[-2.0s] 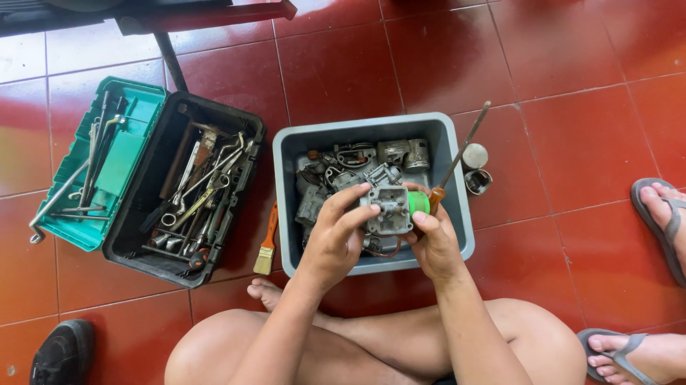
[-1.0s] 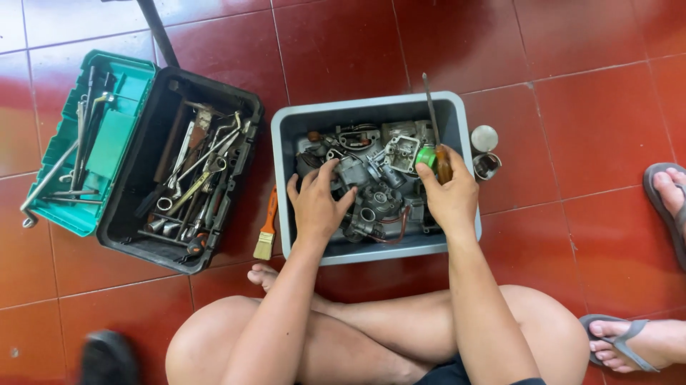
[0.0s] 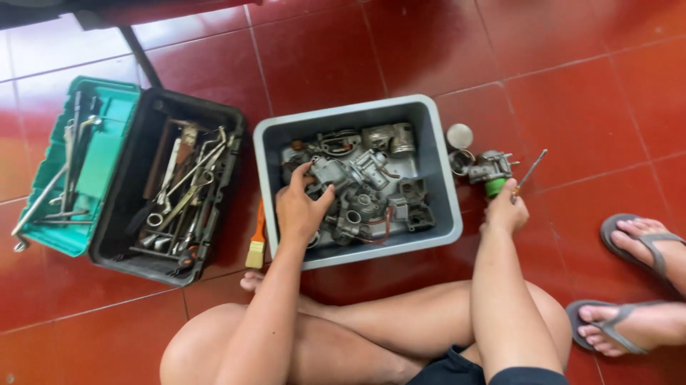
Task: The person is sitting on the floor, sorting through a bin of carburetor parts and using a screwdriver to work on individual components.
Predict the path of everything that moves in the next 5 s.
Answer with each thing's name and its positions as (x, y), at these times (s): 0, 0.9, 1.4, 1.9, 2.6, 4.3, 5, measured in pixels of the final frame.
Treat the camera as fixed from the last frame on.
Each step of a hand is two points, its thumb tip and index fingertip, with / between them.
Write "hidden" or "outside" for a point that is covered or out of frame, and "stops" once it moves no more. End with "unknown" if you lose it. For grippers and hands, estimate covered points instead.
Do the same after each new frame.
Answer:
orange-handled screwdriver: (521, 182) (406, 163) (409, 170) (404, 171) (411, 173) (270, 207) (194, 205)
grey metal carburetor body: (330, 175) (348, 182) (347, 182) (347, 191) (349, 183) (336, 176) (310, 175)
left hand: (331, 190)/(310, 166) (335, 205)/(327, 161) (355, 199)/(330, 172) (360, 205)/(348, 161) (350, 194)/(334, 155) (330, 177)/(316, 165) (312, 180)/(307, 166)
right hand: (515, 180)/(504, 194) (381, 182)/(391, 190) (377, 192)/(390, 190) (373, 193)/(376, 183) (374, 194)/(374, 178) (246, 207)/(262, 174) (302, 187)/(309, 166)

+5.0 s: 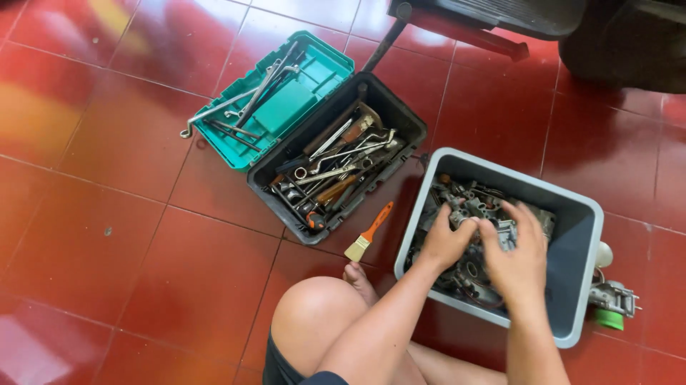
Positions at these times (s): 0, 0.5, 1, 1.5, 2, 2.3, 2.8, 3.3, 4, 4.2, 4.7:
grey metal carburetor body: (472, 214) (496, 236) (498, 242) (492, 238) (507, 244) (493, 239) (487, 227) (489, 217) (474, 182) (479, 181) (484, 185)
black-handled screwdriver: hidden hidden hidden hidden hidden hidden (519, 214) (510, 211) (554, 286) stops
left hand: (475, 220)/(463, 201) (497, 250)/(471, 224) (310, 156)/(303, 143) (349, 164)/(345, 159) (523, 254)/(517, 240) (500, 246)/(482, 203) (493, 234)/(467, 203) (496, 228)/(466, 193) (475, 201)/(451, 164) (481, 206)/(456, 162) (485, 211)/(467, 166)
right hand: (479, 225)/(493, 209) (502, 250)/(500, 241) (509, 253)/(504, 246) (496, 251)/(498, 241) (504, 255)/(508, 239) (503, 254)/(509, 234) (489, 258)/(505, 251) (480, 261)/(500, 247) (558, 313)/(558, 288) stops

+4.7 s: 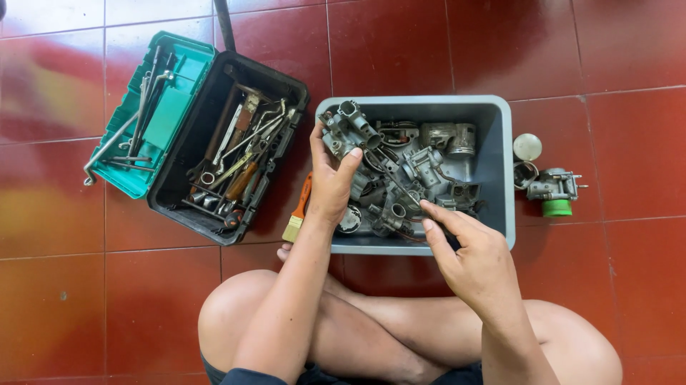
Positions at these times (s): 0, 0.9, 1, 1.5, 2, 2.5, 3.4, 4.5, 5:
grey metal carburetor body: (348, 130) (345, 134) (346, 133) (350, 136) (349, 132) (348, 132) (348, 136) (344, 145) (344, 144)
black-handled screwdriver: (418, 204) (423, 215) (425, 215) (442, 218) (427, 221) (426, 222) (424, 221) (411, 230) (410, 230)
left hand: (356, 156)/(330, 118) (366, 163)/(321, 113) (367, 164)/(320, 113) (365, 168)/(324, 116) (359, 164)/(325, 117) (360, 165)/(324, 116) (359, 169)/(325, 117) (346, 159)/(322, 125) (349, 155)/(323, 128)
right hand: (429, 228)/(425, 205) (438, 223)/(418, 231) (437, 226)/(422, 228) (456, 232)/(439, 221) (438, 233)/(426, 222) (438, 234)/(427, 223) (437, 233)/(423, 224) (415, 244)/(416, 239) (423, 236)/(402, 252)

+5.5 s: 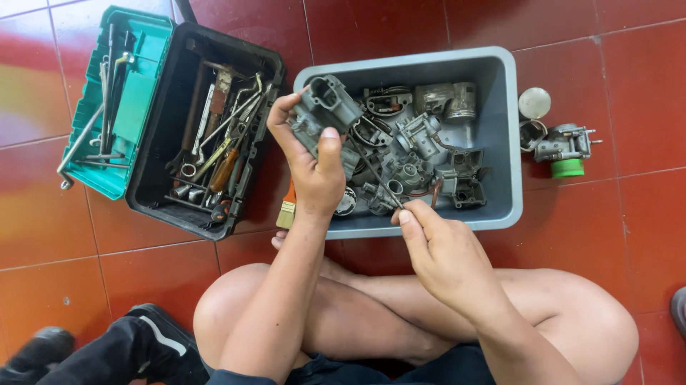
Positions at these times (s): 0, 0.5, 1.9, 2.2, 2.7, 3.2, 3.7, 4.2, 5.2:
grey metal carburetor body: (324, 115) (380, 142) (374, 136) (372, 139) (360, 126) (360, 130) (366, 131) (356, 125) (364, 135)
black-handled screwdriver: (401, 206) (436, 215) (436, 209) (432, 209) (437, 210) (438, 204) (429, 215) stops
left hand: (330, 128)/(297, 96) (384, 154)/(367, 130) (375, 152)/(359, 127) (376, 155)/(360, 129) (357, 139)/(337, 116) (350, 140)/(336, 112) (360, 147)/(346, 117) (350, 142)/(334, 116) (361, 152)/(351, 122)
right hand: (408, 216)/(399, 223) (447, 222)/(429, 238) (448, 209)/(442, 237) (433, 220)/(431, 230) (447, 221)/(424, 220) (442, 220)/(431, 200) (442, 228)/(420, 218) (432, 228)/(412, 219) (433, 225)/(412, 220)

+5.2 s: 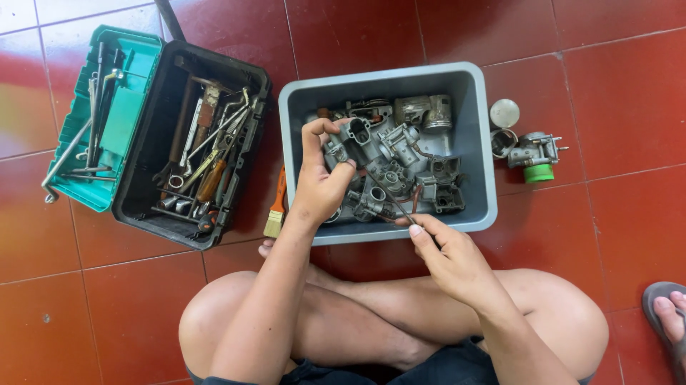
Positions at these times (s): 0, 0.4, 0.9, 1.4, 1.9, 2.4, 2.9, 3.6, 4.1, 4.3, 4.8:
left hand: (347, 161)/(336, 133) (347, 161)/(333, 133) (350, 162)/(336, 134) (350, 162)/(338, 134) (348, 158)/(335, 130) (350, 158)/(337, 130) (346, 157)/(332, 130) (349, 159)/(334, 124) (345, 162)/(345, 114) stops
right hand: (418, 229)/(399, 226) (417, 230)/(399, 223) (418, 225)/(396, 232) (415, 224)/(396, 236) (411, 221)/(399, 232) (419, 225)/(400, 239) (419, 227)/(398, 240) (419, 227)/(398, 237) (416, 223)/(398, 238) (415, 222)/(397, 237) (411, 217)/(394, 234)

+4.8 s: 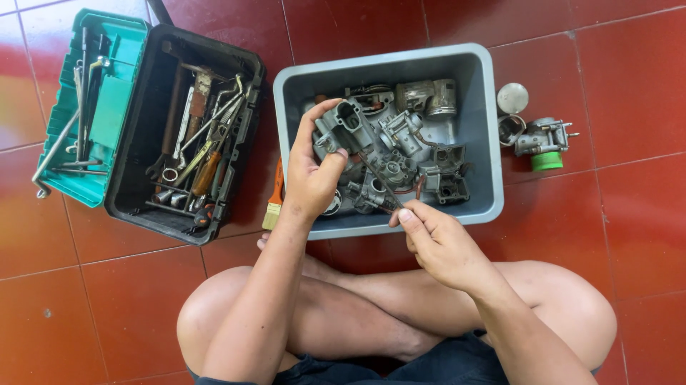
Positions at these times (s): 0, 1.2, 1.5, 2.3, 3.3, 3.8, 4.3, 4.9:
right hand: (407, 210)/(390, 228) (405, 208)/(392, 231) (401, 210)/(402, 238) (401, 228)/(387, 225) (413, 227)/(411, 213) (407, 219)/(404, 232) (411, 218)/(409, 227) (409, 214)/(410, 205)

